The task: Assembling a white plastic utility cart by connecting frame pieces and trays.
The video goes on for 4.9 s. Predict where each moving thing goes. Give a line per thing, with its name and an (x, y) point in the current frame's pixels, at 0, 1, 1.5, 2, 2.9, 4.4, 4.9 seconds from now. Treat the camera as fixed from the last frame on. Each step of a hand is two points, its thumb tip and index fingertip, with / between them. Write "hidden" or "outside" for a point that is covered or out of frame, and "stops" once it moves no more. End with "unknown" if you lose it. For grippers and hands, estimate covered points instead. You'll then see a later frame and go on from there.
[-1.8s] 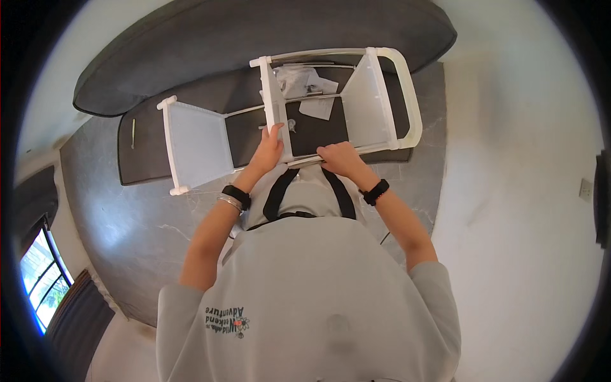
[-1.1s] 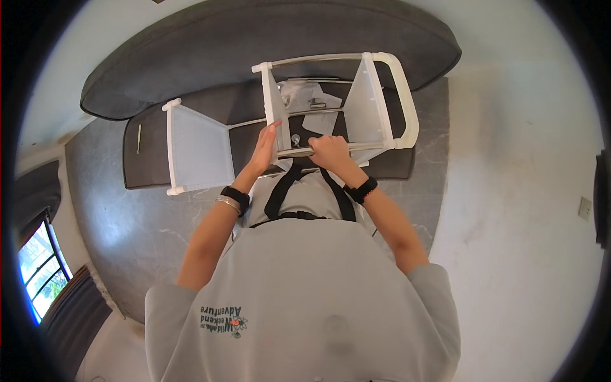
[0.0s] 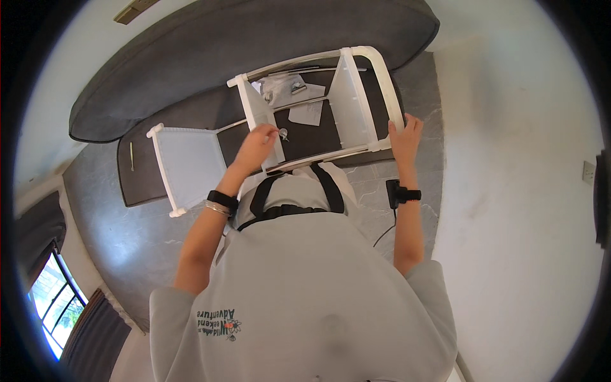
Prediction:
white plastic utility cart frame: (262, 124) (268, 120) (268, 112) (263, 122) (245, 111) (247, 118) (245, 120)
chrome metal tube: (319, 159) (319, 159) (319, 159) (336, 148) (302, 128) (266, 68) (266, 68)
left hand: (279, 138)/(279, 135) (267, 141)/(270, 147) (322, 133)/(317, 120) (357, 152)/(344, 148) (343, 138)/(336, 129) (224, 138)/(218, 136) (157, 168)/(147, 169)
right hand: (393, 122)/(406, 114) (396, 102)/(402, 108) (398, 104)/(410, 111) (391, 108)/(404, 110) (381, 107)/(393, 105) (335, 89)/(334, 81) (375, 92)/(385, 93)

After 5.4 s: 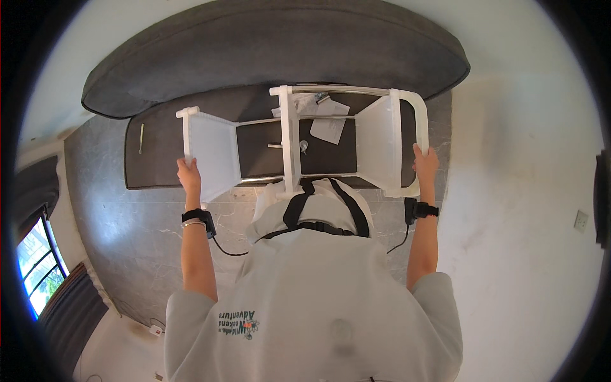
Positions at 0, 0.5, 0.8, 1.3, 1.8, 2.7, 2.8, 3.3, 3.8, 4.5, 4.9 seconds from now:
chrome metal tube: (341, 90) (346, 96) (356, 99) (356, 96) (354, 106) (351, 109) (350, 109) (349, 114) (348, 112) (347, 122) (346, 122)
left hand: (194, 158)/(185, 159) (195, 154)/(187, 158) (203, 145)/(188, 145) (300, 102)/(298, 81) (293, 108)/(296, 96) (289, 109)/(294, 96) (288, 110)/(294, 97) (285, 114)/(289, 97) (286, 114)/(293, 99) (279, 112)/(290, 101) (284, 114)/(291, 102)
right hand: (415, 144)/(420, 151) (413, 156)/(415, 162) (412, 162)/(414, 166) (368, 110)/(376, 98) (303, 109)/(308, 103) (300, 107)/(303, 106) (300, 107)/(302, 106) (298, 112)/(300, 107) (292, 113)/(293, 107) (298, 126)/(301, 121) (307, 127)/(310, 119)

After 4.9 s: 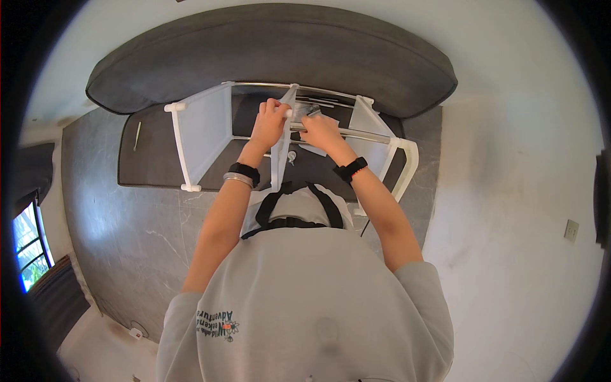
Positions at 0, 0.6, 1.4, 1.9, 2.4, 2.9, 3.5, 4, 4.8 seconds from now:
chrome metal tube: (341, 132) (341, 128) (336, 131) (334, 126) (329, 129) (324, 131) (323, 137) stops
left hand: (283, 120)/(290, 108) (280, 149)/(277, 138) (286, 148)/(281, 141) (335, 140)/(344, 121) (366, 137)/(371, 133) (367, 139)/(365, 137) (365, 146)/(363, 143) stops
right hand: (304, 134)/(307, 127) (316, 128)/(319, 122) (308, 130)/(314, 121) (401, 136)/(409, 133) (411, 142)/(408, 149) (408, 146)/(405, 153) (405, 148)/(403, 156) (405, 149)/(404, 156) (401, 148)/(398, 156)

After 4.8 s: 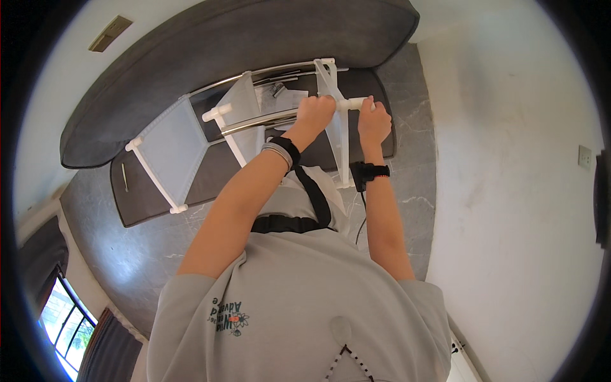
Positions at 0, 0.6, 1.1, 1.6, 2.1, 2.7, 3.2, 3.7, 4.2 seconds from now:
left hand: (329, 110)/(325, 108) (327, 112)/(324, 109) (330, 116)/(321, 115) (327, 115)/(323, 111) (329, 113)/(323, 109) (315, 106)/(314, 106) (313, 107)/(310, 108) (318, 116)/(314, 111) (316, 119)/(312, 115)

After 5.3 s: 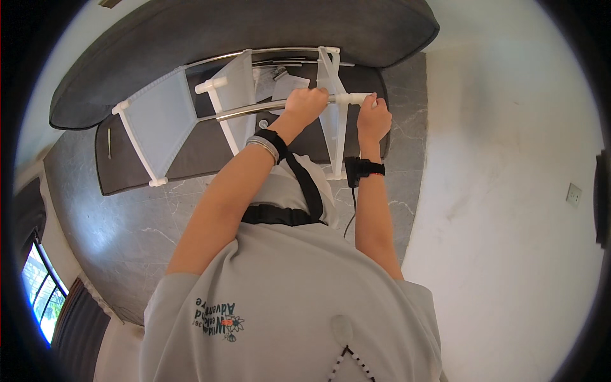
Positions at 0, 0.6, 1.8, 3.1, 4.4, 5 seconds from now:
white plastic utility cart frame: (235, 108) (236, 107) (232, 111) (235, 108) (229, 112) (231, 92)
chrome metal tube: (273, 106) (272, 110) (273, 113) (280, 104) (301, 76) (301, 76)
left hand: (321, 101)/(317, 99) (321, 111)/(317, 106) (323, 108)/(317, 103) (315, 110)/(310, 103) (234, 129)/(221, 121) (261, 93)/(259, 72)
right hand: (373, 95)/(374, 103) (370, 98)/(370, 107) (372, 97)/(370, 106) (375, 93)/(375, 101) (393, 80)/(387, 89) (393, 70)/(389, 79)

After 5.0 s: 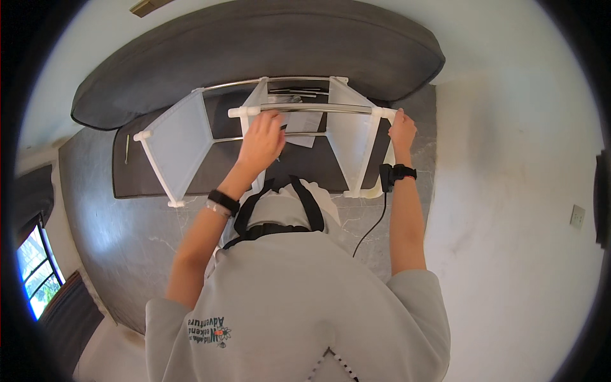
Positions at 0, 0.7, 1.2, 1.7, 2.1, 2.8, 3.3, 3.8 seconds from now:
white plastic utility cart frame: (255, 136) (259, 141) (263, 140) (267, 137) (267, 138) (268, 139) (264, 142) (253, 147)
chrome metal tube: (316, 108) (313, 113) (305, 121) (304, 131) (301, 127) (288, 143) (289, 154) (294, 155)
left hand: (280, 134)/(279, 115) (342, 119)/(343, 114) (344, 123)/(346, 118) (352, 130)/(348, 128) (348, 128)/(345, 122) (340, 140)/(331, 132) (328, 166)/(330, 156) (292, 169)/(291, 145)
right hand: (401, 111)/(397, 118) (403, 117)/(400, 123) (397, 119)/(395, 126) (396, 122)/(393, 130) (395, 120)/(392, 129) (395, 119)/(392, 128) (393, 123)/(397, 122) (309, 165)/(313, 154)

